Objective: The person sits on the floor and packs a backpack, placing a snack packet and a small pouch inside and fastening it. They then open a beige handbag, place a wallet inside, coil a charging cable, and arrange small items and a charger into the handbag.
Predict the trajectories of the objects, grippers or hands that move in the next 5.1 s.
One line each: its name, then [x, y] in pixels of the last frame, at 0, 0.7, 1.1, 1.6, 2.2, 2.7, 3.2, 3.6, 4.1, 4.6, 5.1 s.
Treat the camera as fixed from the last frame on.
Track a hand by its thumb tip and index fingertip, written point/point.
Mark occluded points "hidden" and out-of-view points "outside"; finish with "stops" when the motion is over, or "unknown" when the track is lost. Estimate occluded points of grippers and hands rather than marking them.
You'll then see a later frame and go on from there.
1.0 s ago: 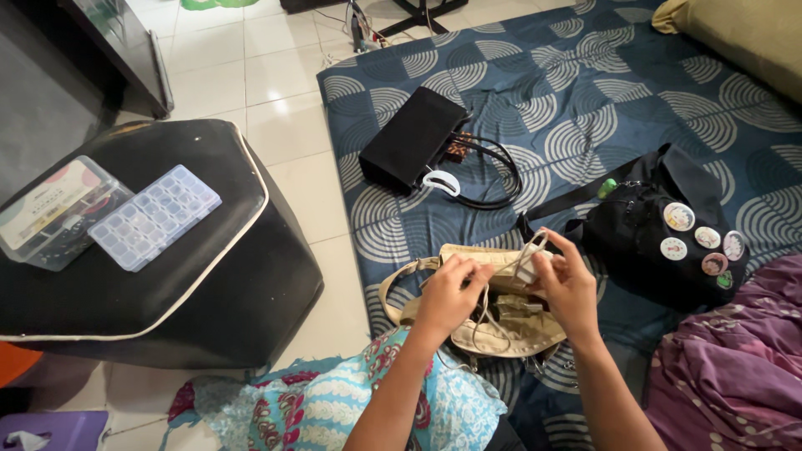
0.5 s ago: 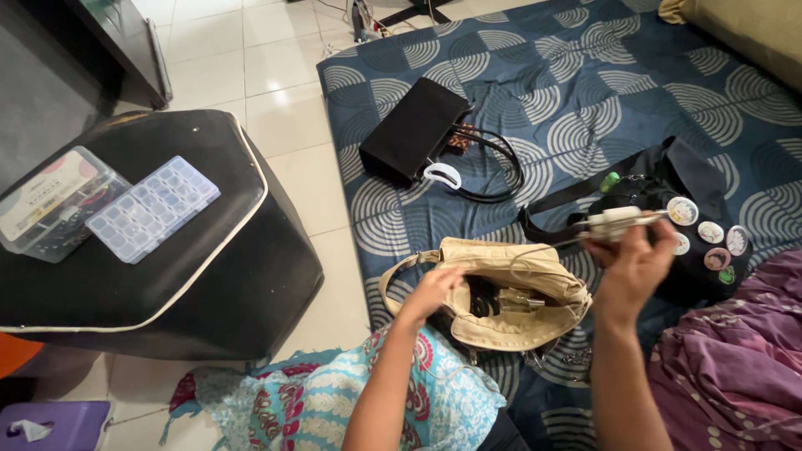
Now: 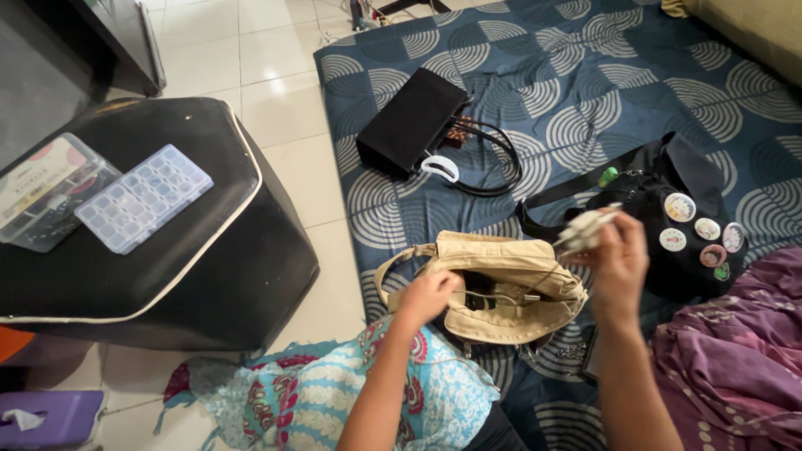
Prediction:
white charger with cable: [585, 231] [534, 239] [514, 255] [504, 304] [507, 280] [525, 258] [557, 231] [532, 279] [517, 282] [524, 268] [542, 236]
left hand: [459, 278]/[457, 280] [489, 285]/[496, 304] [478, 279]/[480, 297] [483, 272]/[481, 271] [489, 271]/[486, 258] [506, 257]/[501, 245] [509, 273]/[504, 285] [503, 268]/[491, 276] [506, 239]/[499, 248] [511, 245]/[515, 225] [521, 273]/[516, 265]
right hand: [608, 226]/[603, 214] [555, 238]/[539, 225] [535, 249]/[514, 241] [509, 302]/[497, 297] [505, 285]/[512, 265] [527, 261]/[535, 246] [581, 226]/[560, 221] [542, 265]/[523, 264] [518, 282]/[520, 269] [517, 271]/[528, 254] [564, 235]/[546, 227]

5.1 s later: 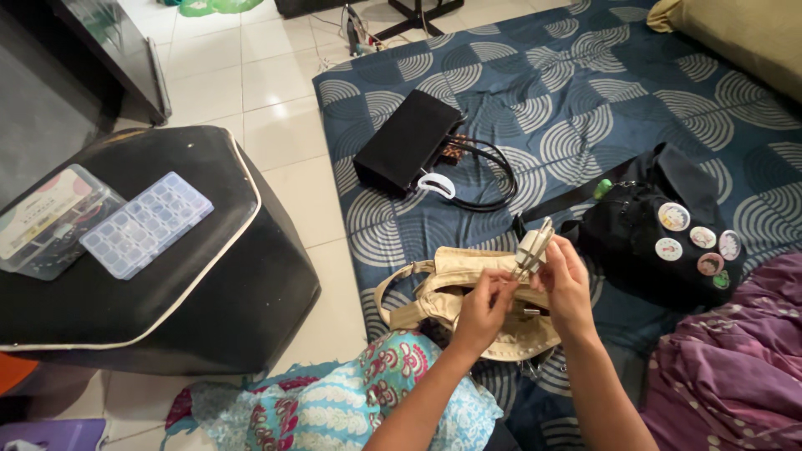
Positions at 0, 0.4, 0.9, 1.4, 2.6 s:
white charger with cable: [533, 248] [552, 267] [523, 284] [526, 274] [532, 300]
left hand: [513, 285]/[508, 278] [492, 271]/[488, 280] [509, 261]/[504, 270] [509, 287]/[504, 299] [498, 313]/[494, 312]
right hand: [554, 246]/[536, 239] [567, 257]/[542, 254] [525, 286]/[525, 274] [533, 272]/[526, 262] [544, 289]/[525, 285]

